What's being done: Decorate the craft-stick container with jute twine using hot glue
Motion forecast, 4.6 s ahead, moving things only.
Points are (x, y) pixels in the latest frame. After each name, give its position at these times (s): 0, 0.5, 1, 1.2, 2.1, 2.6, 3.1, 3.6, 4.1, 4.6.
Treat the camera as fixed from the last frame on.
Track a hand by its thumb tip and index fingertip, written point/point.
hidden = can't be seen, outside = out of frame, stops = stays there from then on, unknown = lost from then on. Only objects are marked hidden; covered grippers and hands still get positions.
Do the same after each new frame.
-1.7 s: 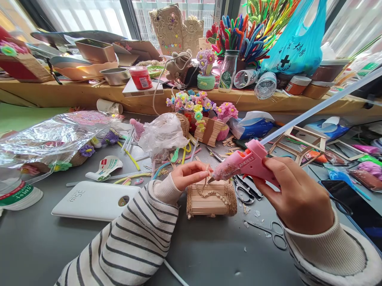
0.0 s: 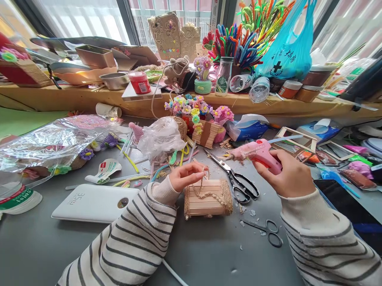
pink hot glue gun: (258, 152) (297, 141) (262, 156) (254, 158) (252, 161) (250, 167) stops
jute twine strand: (202, 180) (202, 178) (202, 180) (202, 180) (202, 180) (202, 179) (206, 179) (209, 182) (208, 189) (207, 192)
left hand: (206, 175)/(205, 178) (205, 175)/(204, 177) (203, 175)/(205, 176) (205, 176)/(205, 177) (204, 176)/(204, 177) (204, 177)/(203, 178) (199, 178)/(203, 174) (201, 190)/(206, 182) (202, 197)/(207, 184) (201, 197)/(207, 185)
right hand: (254, 163)/(266, 156) (290, 149)/(302, 153) (257, 164)/(271, 165) (248, 164)/(260, 165) (249, 167)/(261, 168) (215, 168)/(202, 159) (218, 171)/(215, 171) (219, 171)/(218, 171) (214, 179)/(215, 180) (213, 182)/(217, 182)

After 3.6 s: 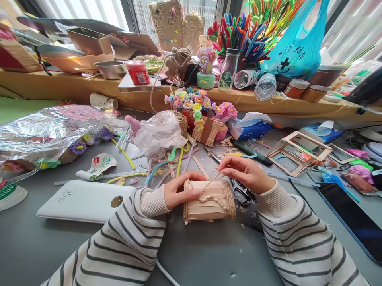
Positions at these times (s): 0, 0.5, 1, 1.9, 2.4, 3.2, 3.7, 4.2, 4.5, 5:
craft-stick container: (209, 200) (209, 204) stops
jute twine strand: (210, 182) (209, 189) (208, 192) (207, 195) (206, 194) stops
left hand: (201, 191)/(206, 182) (202, 198)/(207, 184) (202, 198)/(207, 185) (202, 199)/(208, 187) (202, 196)/(207, 181) (188, 198)/(204, 192) (189, 197)/(203, 191) (189, 197)/(203, 191) (190, 201)/(211, 187) (189, 207)/(211, 190)
right hand: (222, 171)/(220, 171) (215, 180)/(216, 180) (214, 182)/(218, 182) (212, 185)/(217, 184) stops

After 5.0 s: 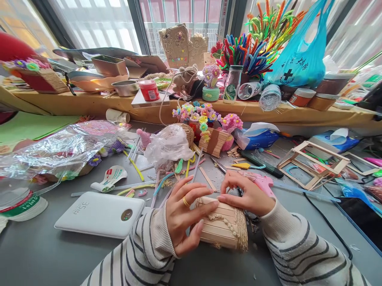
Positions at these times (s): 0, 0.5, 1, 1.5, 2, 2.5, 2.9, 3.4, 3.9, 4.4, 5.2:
craft-stick container: (221, 224) (221, 226) (221, 225) (221, 225) (221, 224) (220, 225) (220, 226) (220, 226) (219, 223) (219, 222) (218, 211)
jute twine strand: (214, 206) (215, 207) (215, 206) (218, 202) (218, 199) (218, 201) (215, 204) (215, 205) (213, 206) (214, 205) (212, 193)
left hand: (199, 223)/(221, 205) (200, 225)/(221, 205) (200, 223)/(220, 205) (201, 223)/(220, 206) (200, 222)/(219, 205) (200, 221)/(220, 206) (199, 220)/(219, 203) (201, 221)/(221, 205) (203, 216)/(209, 192) (206, 211)/(209, 194) (193, 189)/(203, 180)
right hand: (218, 198)/(223, 197) (218, 198)/(223, 197) (218, 199)/(223, 197) (344, 198)/(278, 199) (369, 190)/(288, 197) (281, 185)/(255, 192) (222, 201)/(219, 200) (222, 201)/(220, 202) (223, 200)/(221, 202) (227, 199)/(226, 198) (242, 239)/(222, 197)

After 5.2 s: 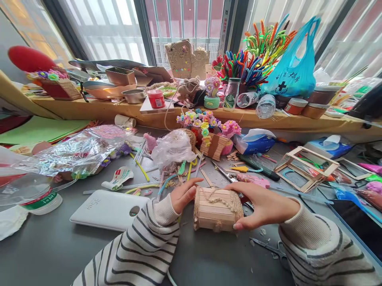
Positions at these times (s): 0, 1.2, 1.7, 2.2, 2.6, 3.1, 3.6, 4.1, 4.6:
craft-stick container: (218, 209) (201, 175) (196, 170) (199, 169) (200, 171) (198, 171) (196, 172) (194, 170) (193, 167)
jute twine strand: (213, 193) (210, 172) (207, 168) (209, 170) (207, 171) (207, 170) (208, 169) (206, 168) (204, 167)
left hand: (195, 188)/(204, 181) (217, 198)/(205, 177) (199, 192)/(198, 172) (194, 190)/(201, 168) (193, 193)/(199, 171) (194, 193)/(202, 172) (199, 195)/(190, 173) (189, 190)/(185, 171) (185, 187)/(188, 166)
right hand: (240, 233)/(222, 197) (207, 203)/(215, 172) (225, 185)/(219, 180) (229, 187)/(225, 181) (227, 191)/(219, 183) (228, 189)/(220, 183) (222, 187)/(216, 181) (221, 190)/(211, 183) (217, 192)/(212, 182)

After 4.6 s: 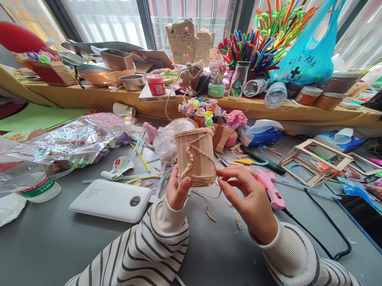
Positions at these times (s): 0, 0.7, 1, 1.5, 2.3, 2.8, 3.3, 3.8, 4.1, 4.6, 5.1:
craft-stick container: (196, 157) (202, 160) (201, 159) (211, 167) (210, 165) (205, 160) (203, 159) (203, 158) (199, 158) (199, 159) (195, 158)
jute twine strand: (208, 157) (207, 165) (207, 162) (220, 164) (217, 163) (212, 162) (210, 161) (209, 160) (209, 158) (210, 157) (204, 157)
left hand: (187, 177)/(190, 156) (177, 174)/(197, 163) (186, 176)/(199, 159) (202, 188)/(200, 168) (197, 183)/(204, 163) (187, 175)/(201, 161) (190, 178)/(199, 158) (191, 179)/(199, 159) (194, 180)/(194, 158) (195, 182)/(181, 162) (195, 185)/(193, 161)
right hand: (222, 184)/(216, 173) (231, 184)/(228, 176) (230, 182)/(226, 175) (235, 178)/(233, 175) (236, 177)/(232, 173) (232, 180)/(230, 171) (233, 178)/(228, 173) (232, 177)/(228, 171) (227, 178)/(222, 168) (222, 182)/(217, 165) (226, 183)/(219, 163)

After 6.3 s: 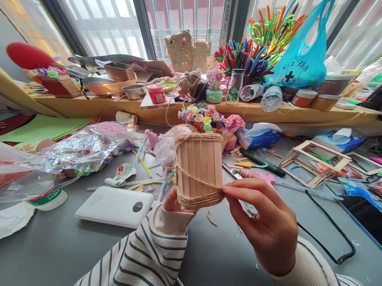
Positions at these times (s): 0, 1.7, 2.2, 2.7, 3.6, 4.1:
craft-stick container: (199, 170) hidden (198, 170) (196, 160) (199, 162) (203, 165)
jute twine strand: (201, 182) (200, 188) (201, 185) (201, 166) (206, 162) (212, 164)
right hand: (233, 199)/(225, 191) (233, 205)/(231, 194) (233, 203)/(226, 194) (230, 190)/(222, 173) (221, 184)/(214, 172) (219, 183)/(212, 170)

